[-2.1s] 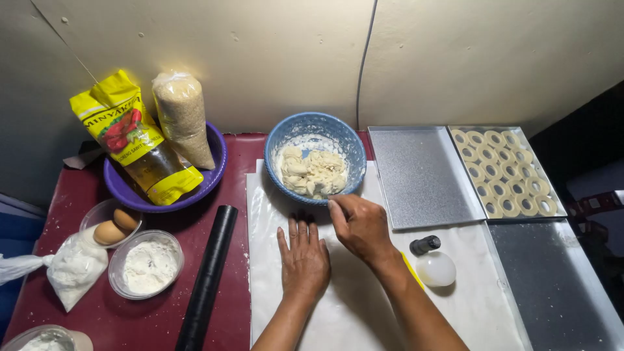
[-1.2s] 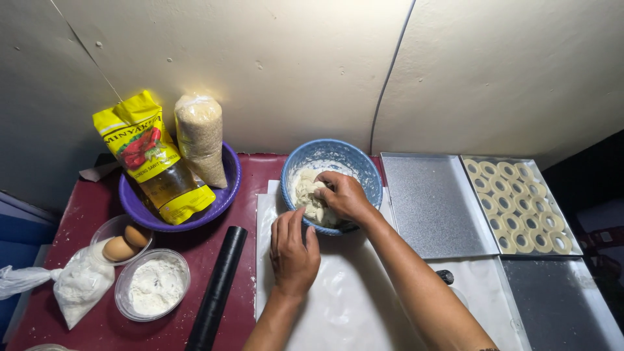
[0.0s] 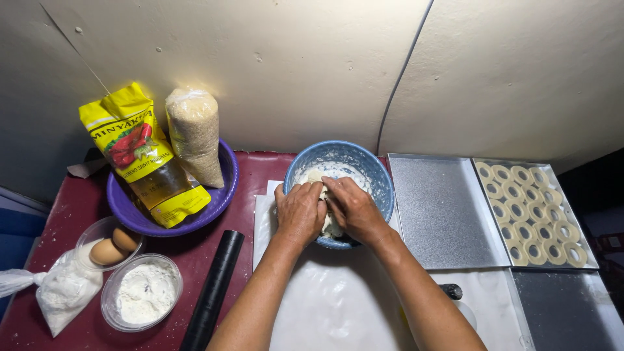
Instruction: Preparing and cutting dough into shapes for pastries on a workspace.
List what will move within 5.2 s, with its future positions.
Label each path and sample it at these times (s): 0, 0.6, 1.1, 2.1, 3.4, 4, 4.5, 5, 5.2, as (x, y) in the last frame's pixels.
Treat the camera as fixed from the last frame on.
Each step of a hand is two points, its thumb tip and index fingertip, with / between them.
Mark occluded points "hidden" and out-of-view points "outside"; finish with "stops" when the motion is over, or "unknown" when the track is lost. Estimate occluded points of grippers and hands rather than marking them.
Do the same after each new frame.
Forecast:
piece of dough: (324, 191) (336, 193) (348, 180) (374, 249) hidden hidden hidden hidden hidden
left hand: (321, 202)/(320, 191) (323, 196)/(319, 197) (328, 203)/(331, 158) (320, 202)/(335, 185) (345, 314)/(365, 302) (331, 313)/(346, 286) (338, 316)/(362, 292) (347, 333)/(362, 303) (351, 332)/(366, 304)
right hand: (328, 199)/(320, 175) (339, 189)/(332, 192) (353, 178)/(347, 170) (373, 253)/(366, 240) (370, 320)/(370, 280) outside/(357, 301) (340, 341)/(345, 274) (358, 321)/(352, 278) (337, 321)/(339, 270)

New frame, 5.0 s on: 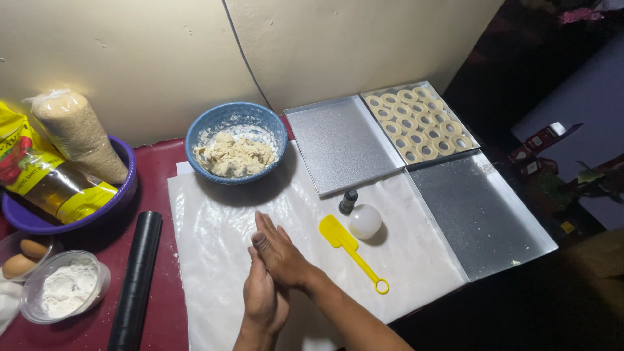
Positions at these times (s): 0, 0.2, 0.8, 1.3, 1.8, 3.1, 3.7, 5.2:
piece of dough: hidden hidden hidden (247, 284) hidden (248, 301) (260, 271) (262, 269)
left hand: (250, 249)/(271, 230) (256, 248)/(275, 229) (237, 257)/(261, 235) (204, 257)/(239, 232) (225, 263)/(247, 236) (189, 269)/(208, 247) (257, 265)/(262, 266) (248, 264)/(267, 268)
right hand: (257, 236)/(259, 214) (233, 238)/(242, 209) (235, 246)/(241, 219) (254, 274)/(234, 252) (234, 259)/(233, 226) (248, 314)/(232, 286) (263, 269)/(258, 267) (268, 269)/(263, 262)

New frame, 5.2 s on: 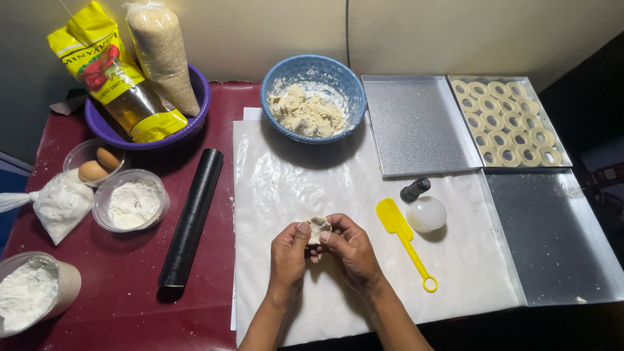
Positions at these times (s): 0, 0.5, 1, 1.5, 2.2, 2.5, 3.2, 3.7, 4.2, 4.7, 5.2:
piece of dough: (317, 230) (318, 220) (311, 224) (322, 222) (317, 223) (311, 226) (310, 214) (310, 202) stops
black rolling pin: (191, 217) (191, 217) (191, 217) (191, 217) (195, 212) (195, 215) (295, 221) (306, 208) (305, 220) (304, 234) (299, 220)
left hand: (304, 221)/(319, 230) (313, 231)/(313, 214) (300, 232)/(299, 217) (313, 236)/(312, 214) (208, 229)/(185, 208) (225, 223)/(198, 197) (299, 234)/(298, 204) (300, 182)/(290, 181) (301, 208)/(282, 182) (300, 252)/(285, 222) (304, 235)/(284, 220)
right hand: (324, 231)/(319, 224) (329, 223)/(323, 219) (316, 250)/(313, 238) (381, 235)/(381, 231) (336, 229)/(333, 220) (323, 214)/(321, 206) (324, 201)/(331, 200) (325, 174)/(333, 184) (321, 196)/(334, 190) (326, 243)/(339, 225) (301, 168)/(321, 188)

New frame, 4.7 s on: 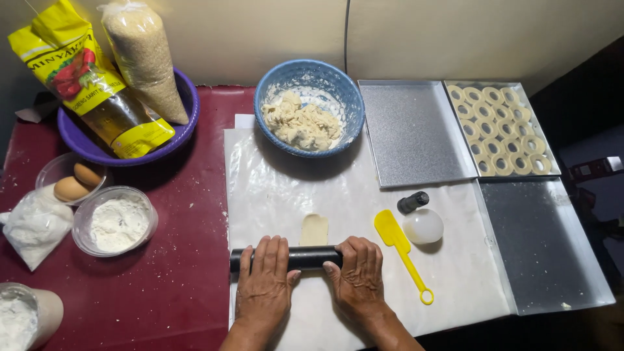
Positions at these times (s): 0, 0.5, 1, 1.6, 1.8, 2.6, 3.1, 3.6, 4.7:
black rolling pin: (302, 257) (296, 241) (314, 264) (313, 273) (294, 255) (295, 222) (295, 260) (303, 250) (303, 259)
left hand: (299, 276)/(282, 245) (302, 257)/(280, 241) (325, 278)/(299, 264) (309, 288)/(299, 259) (289, 270)/(281, 246) (285, 206)/(266, 183) (291, 279)/(272, 243) (287, 257)/(282, 232) (296, 284)/(278, 248)
right hand: (326, 268)/(339, 249) (297, 186)/(318, 206) (333, 212)/(337, 215) (338, 249)/(345, 242) (316, 239)/(327, 236) (310, 188)/(320, 179) (316, 264)/(339, 227) (321, 261)/(337, 235) (332, 286)/(347, 249)

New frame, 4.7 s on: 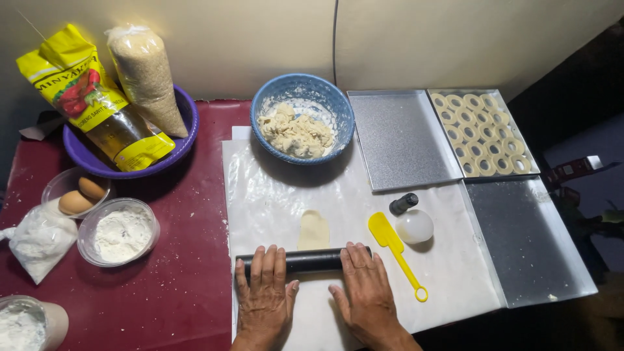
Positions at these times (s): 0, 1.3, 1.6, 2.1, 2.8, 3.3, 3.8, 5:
black rolling pin: (304, 261) (307, 263) (307, 263) (307, 262) (306, 262) (308, 264) (308, 264) (307, 226)
small pinch of dough: hidden hidden hidden hidden (306, 147) (297, 227) (296, 247) hidden
left hand: (298, 286)/(280, 252) (299, 285)/(281, 252) (300, 285)/(281, 251) (300, 285)/(282, 251) (296, 284)/(280, 250) (293, 285)/(283, 254) (292, 285)/(283, 255) (294, 204)/(280, 181)
right hand: (334, 287)/(347, 251) (292, 154)/(297, 140) (289, 148)/(296, 145) (297, 148)/(302, 143) (307, 153)/(304, 144) (300, 228)/(296, 222) (300, 232)/(304, 227) (323, 195)/(332, 198)

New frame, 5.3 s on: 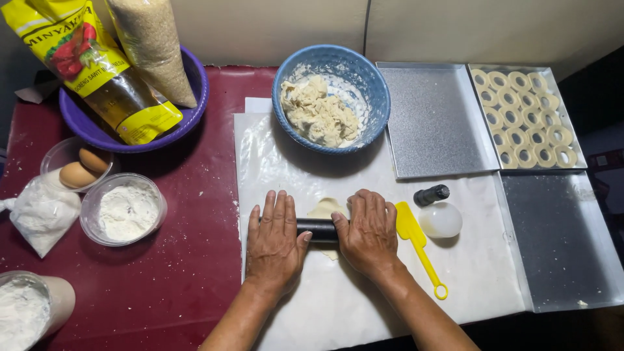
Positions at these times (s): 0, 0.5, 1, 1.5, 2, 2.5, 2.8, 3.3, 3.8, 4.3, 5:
black rolling pin: (318, 231) (316, 252) (318, 224) (317, 231) (319, 262) (318, 223) (318, 217) (325, 248) (321, 274) (203, 245) (195, 235)
white round dome cutter: (440, 220) (440, 220) (440, 220) (440, 220) (440, 220) (440, 220) (440, 220) (440, 220) (440, 220) (439, 222) (396, 234)
left hand: (308, 233)/(288, 198) (297, 274)/(288, 242) (300, 198)/(293, 169) (304, 217)/(282, 184) (299, 280)/(285, 246) (299, 235)/(291, 208) (305, 234)/(289, 205) (315, 266)/(295, 233) (297, 297)/(286, 265) (200, 282)/(169, 271) (203, 265)/(170, 250)
right hand: (335, 216)/(350, 204) (339, 260)/(357, 225) (341, 202)/(359, 177) (335, 216)/(360, 183) (345, 282)/(368, 242) (343, 216)/(357, 211) (340, 195)/(355, 185) (348, 259)/(376, 223) (362, 303)/(375, 270) (426, 234)/(464, 209) (391, 250)/(421, 213)

